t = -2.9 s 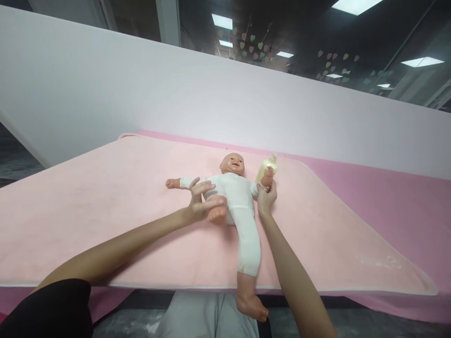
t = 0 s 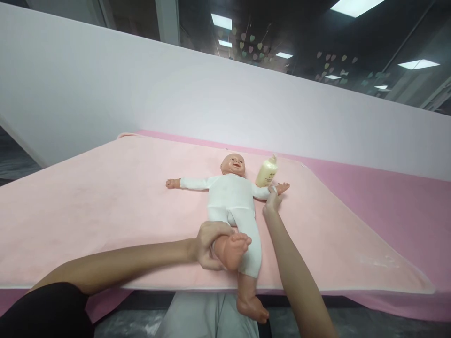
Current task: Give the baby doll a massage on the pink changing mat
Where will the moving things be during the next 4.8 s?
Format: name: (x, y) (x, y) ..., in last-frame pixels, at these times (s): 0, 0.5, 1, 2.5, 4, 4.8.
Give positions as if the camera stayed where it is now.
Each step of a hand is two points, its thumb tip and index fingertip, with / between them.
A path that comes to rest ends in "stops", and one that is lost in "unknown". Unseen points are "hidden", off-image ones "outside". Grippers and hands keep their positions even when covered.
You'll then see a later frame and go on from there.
right hand: (270, 188)/(279, 184) (271, 187)/(281, 183) (252, 192)/(246, 182) (261, 185)/(268, 180) (258, 186)/(262, 179) (257, 186)/(262, 180)

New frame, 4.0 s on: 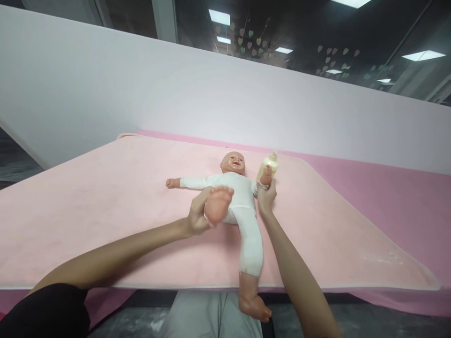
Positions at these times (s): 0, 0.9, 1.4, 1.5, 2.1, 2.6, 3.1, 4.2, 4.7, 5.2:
right hand: (259, 184)/(263, 177) (258, 184)/(262, 177) (267, 184)/(274, 178) (261, 184)/(265, 178) (253, 184)/(256, 177) (268, 184)/(274, 177) (250, 190)/(244, 179) (264, 186)/(267, 184) (251, 192)/(242, 183) (249, 186)/(247, 179)

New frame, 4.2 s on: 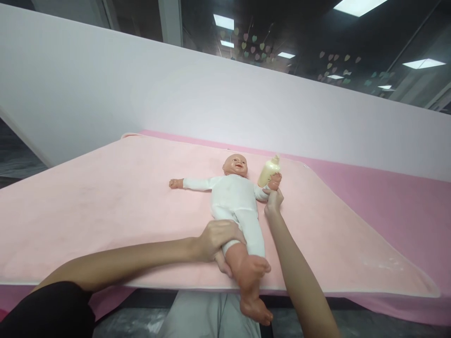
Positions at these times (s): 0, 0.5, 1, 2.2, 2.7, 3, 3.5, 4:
left hand: (232, 282)/(243, 245) (222, 196)/(229, 181) unknown
right hand: (265, 189)/(268, 186) (252, 195)/(243, 185) (250, 189)/(249, 181) (250, 190)/(247, 182) (262, 188)/(266, 184) (265, 188)/(268, 185) (253, 194)/(247, 181) (264, 188)/(270, 183)

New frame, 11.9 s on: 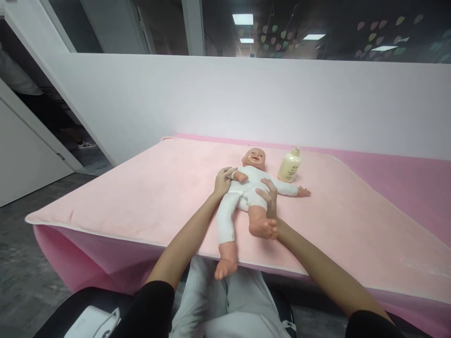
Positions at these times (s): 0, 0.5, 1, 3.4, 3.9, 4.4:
left hand: (229, 179)/(236, 168) (232, 180)/(239, 169) (225, 171)/(223, 168) (232, 174)/(227, 159) (231, 176)/(235, 164) unknown

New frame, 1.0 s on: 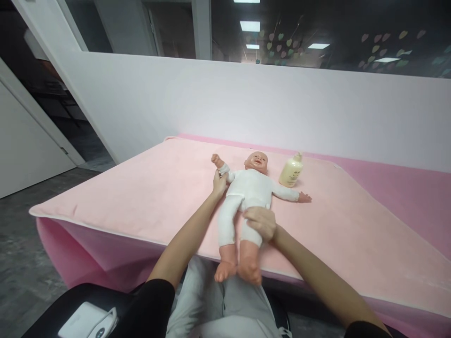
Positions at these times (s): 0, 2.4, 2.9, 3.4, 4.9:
left hand: (226, 173)/(225, 170) (233, 176)/(229, 162) (233, 178)/(238, 167) unknown
right hand: (252, 236)/(247, 226) (266, 197)/(254, 187) unknown

